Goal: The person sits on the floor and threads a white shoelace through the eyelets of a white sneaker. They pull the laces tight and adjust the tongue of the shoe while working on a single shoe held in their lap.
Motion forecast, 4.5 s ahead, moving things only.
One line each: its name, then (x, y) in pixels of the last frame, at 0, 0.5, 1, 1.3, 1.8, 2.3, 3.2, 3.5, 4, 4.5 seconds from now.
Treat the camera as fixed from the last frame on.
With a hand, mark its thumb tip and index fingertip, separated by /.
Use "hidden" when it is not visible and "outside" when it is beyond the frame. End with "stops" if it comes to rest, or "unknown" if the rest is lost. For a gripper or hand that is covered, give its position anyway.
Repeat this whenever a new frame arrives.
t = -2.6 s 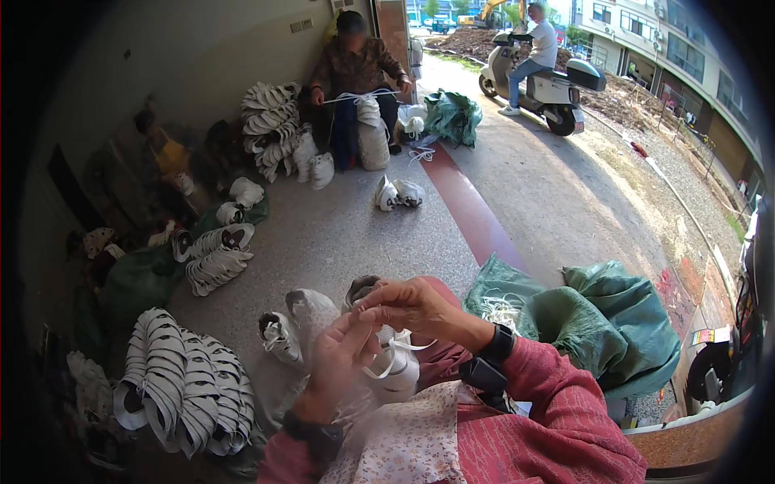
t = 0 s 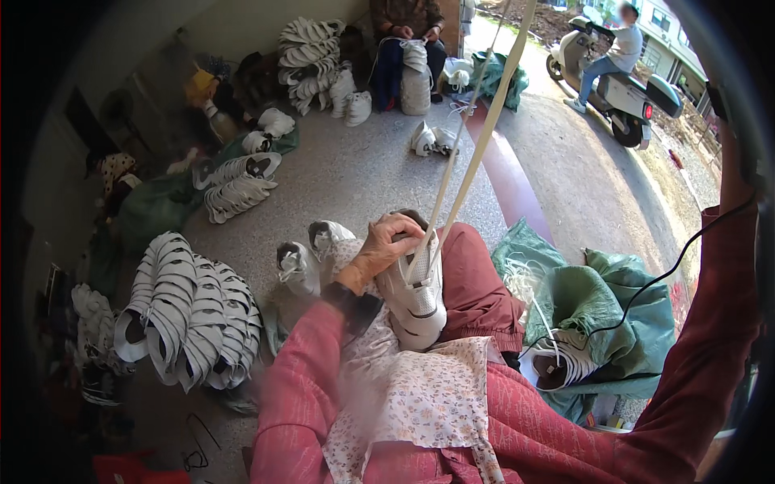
white shoelace: (453, 212) (466, 237) (485, 276) (428, 272) (417, 278) (425, 283) (409, 302) (400, 277) (418, 277) (423, 277)
left hand: (418, 241)/(421, 235) (375, 273)/(393, 274) (426, 247)/(428, 259) (289, 238)/(299, 253) (206, 270)/(225, 282) (336, 407)/(352, 447) (433, 475)/(415, 460) (285, 457)/(327, 470) (222, 303)/(241, 302) (303, 280)/(292, 286)

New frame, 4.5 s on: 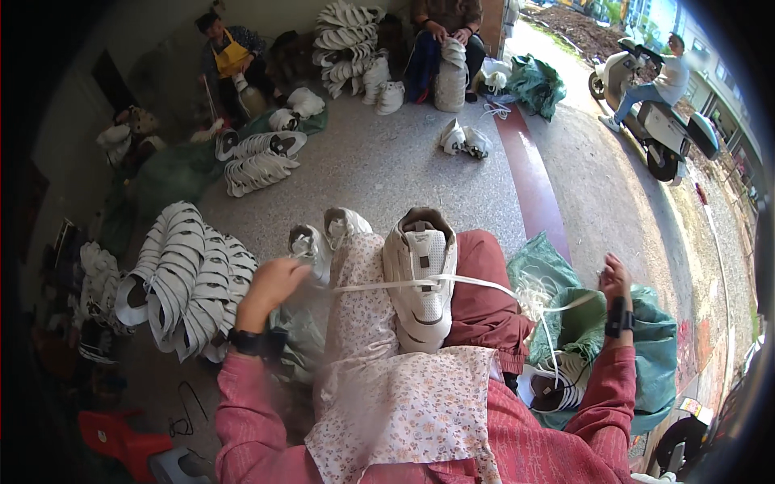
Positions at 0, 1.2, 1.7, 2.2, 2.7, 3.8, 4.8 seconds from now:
white shoelace: (434, 280) (439, 276) (443, 288) (440, 289) (440, 288) (443, 288) (418, 285)
left hand: (309, 269)/(298, 274) (431, 255)/(431, 225) (432, 279)/(431, 271) (430, 283)/(429, 274) (430, 285)/(430, 275) (429, 280)/(429, 275) (392, 276)/(390, 260)
right hand: (611, 256)/(609, 251) (444, 197)/(444, 199) (453, 286)/(451, 291) (448, 284)/(447, 284) (447, 286)/(442, 285) (449, 283)/(444, 264) (454, 295)/(447, 283)

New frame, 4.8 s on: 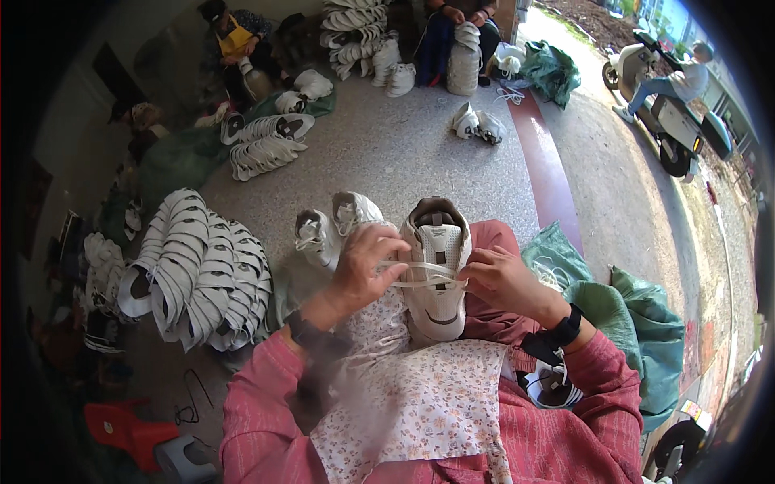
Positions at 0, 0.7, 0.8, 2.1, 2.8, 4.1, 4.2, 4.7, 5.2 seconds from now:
white shoelace: (431, 277) (435, 280) (435, 280) (404, 304) (389, 277) (424, 284) (423, 283) (433, 281) (426, 289)
left hand: (405, 267)/(403, 250) (437, 271)/(428, 265) (438, 265)/(430, 262) (342, 328)/(359, 332) (178, 267)/(185, 262) (416, 286)/(413, 285) (414, 283)/(412, 284) (421, 272)/(428, 247) (421, 283)/(418, 268)
right hand: (469, 289)/(462, 276) (462, 289)/(458, 256) (463, 289)/(457, 256) (559, 215)/(556, 211) (473, 231)/(465, 230) (445, 268)/(435, 254) stops

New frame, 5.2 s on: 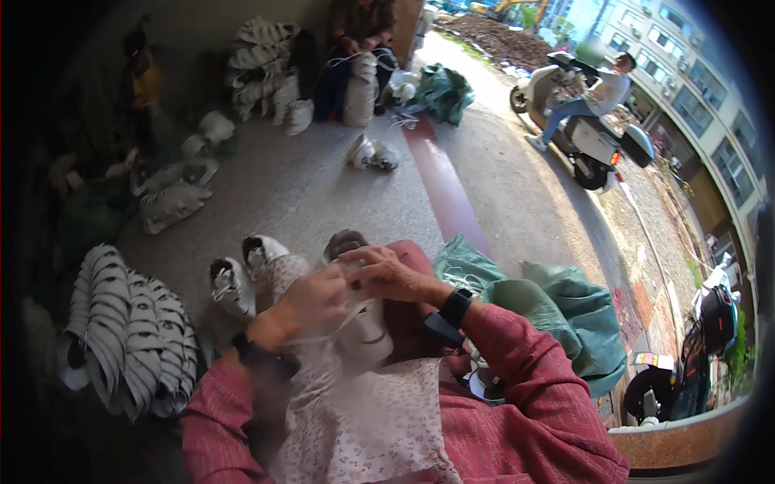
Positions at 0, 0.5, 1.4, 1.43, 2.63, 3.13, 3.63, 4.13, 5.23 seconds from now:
white shoelace: (350, 318) (350, 320) (373, 288) (373, 287) (382, 287) (352, 301) (364, 298) (375, 298) (380, 295)
left hand: (343, 315)/(339, 300) (341, 304)/(340, 299) (350, 323)/(344, 316) (348, 324)/(341, 317) (407, 356)/(418, 342) (166, 314)/(168, 299) (329, 289)/(331, 274) (370, 289)/(370, 282) (377, 295)/(376, 290)
right hand: (363, 299)/(348, 286) (360, 307)/(351, 302) (460, 162)/(457, 169) (464, 161)/(462, 167) (599, 190)/(589, 174) (545, 218)/(542, 217) (445, 244)/(439, 242) (389, 291)/(386, 295) (387, 293)/(387, 275)

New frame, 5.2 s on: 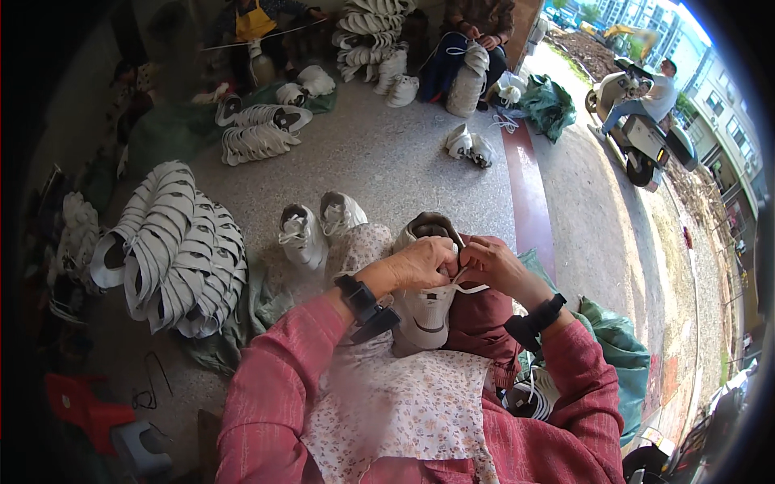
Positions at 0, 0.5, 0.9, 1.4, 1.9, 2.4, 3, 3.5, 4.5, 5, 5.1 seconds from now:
white shoelace: (453, 282) (418, 261) (423, 275) (448, 278) (435, 283) (430, 276) (429, 282) (432, 282) (436, 274) (425, 281) (428, 280)
left hand: (449, 281)/(450, 275) (278, 146)/(276, 149) (357, 257)/(354, 239) (441, 275)/(422, 268) (447, 237)/(437, 250) (422, 217)/(429, 219) (444, 251)/(452, 241) (451, 247)/(440, 243) (437, 213)/(439, 222) (398, 267)/(393, 249) (405, 279)/(406, 263)
right hand: (461, 282)/(466, 264) (457, 274)/(462, 259) (470, 282)/(469, 277) (469, 276)/(464, 283) (472, 280)/(469, 281) (462, 276)/(458, 267) (463, 272)/(460, 266) (463, 276)/(453, 270) (457, 287)/(464, 277) (456, 273)/(453, 265) (453, 277)/(450, 271)

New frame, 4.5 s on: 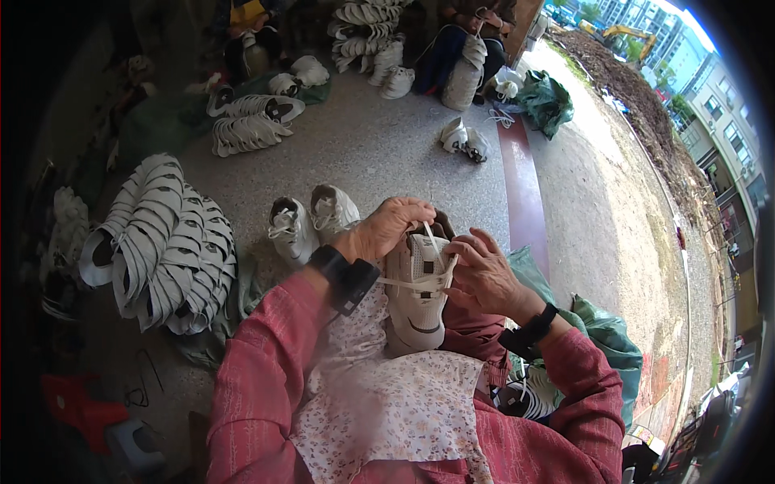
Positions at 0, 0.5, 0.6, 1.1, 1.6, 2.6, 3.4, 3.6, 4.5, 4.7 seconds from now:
white shoelace: (431, 276) (419, 283) (422, 282) (426, 285) (423, 286) (419, 284) (410, 289) (418, 269) (372, 275) (403, 277)
left hand: (434, 212)/(436, 221) (392, 268)/(387, 249) (399, 280)/(400, 264) (433, 271)/(447, 253) (438, 270)/(446, 253) (436, 266)/(422, 259) (391, 315)/(377, 302) (364, 245)/(376, 272) (211, 202)/(226, 194) (365, 250)/(369, 244)
right hand: (452, 289)/(460, 279) (452, 275)/(449, 267) (449, 279)/(446, 273) (454, 292)/(448, 287) (444, 283)/(435, 273) (453, 279)/(456, 271) (439, 260)/(443, 255) (443, 257)/(443, 251) (436, 262)/(433, 257) (426, 273)/(423, 269)

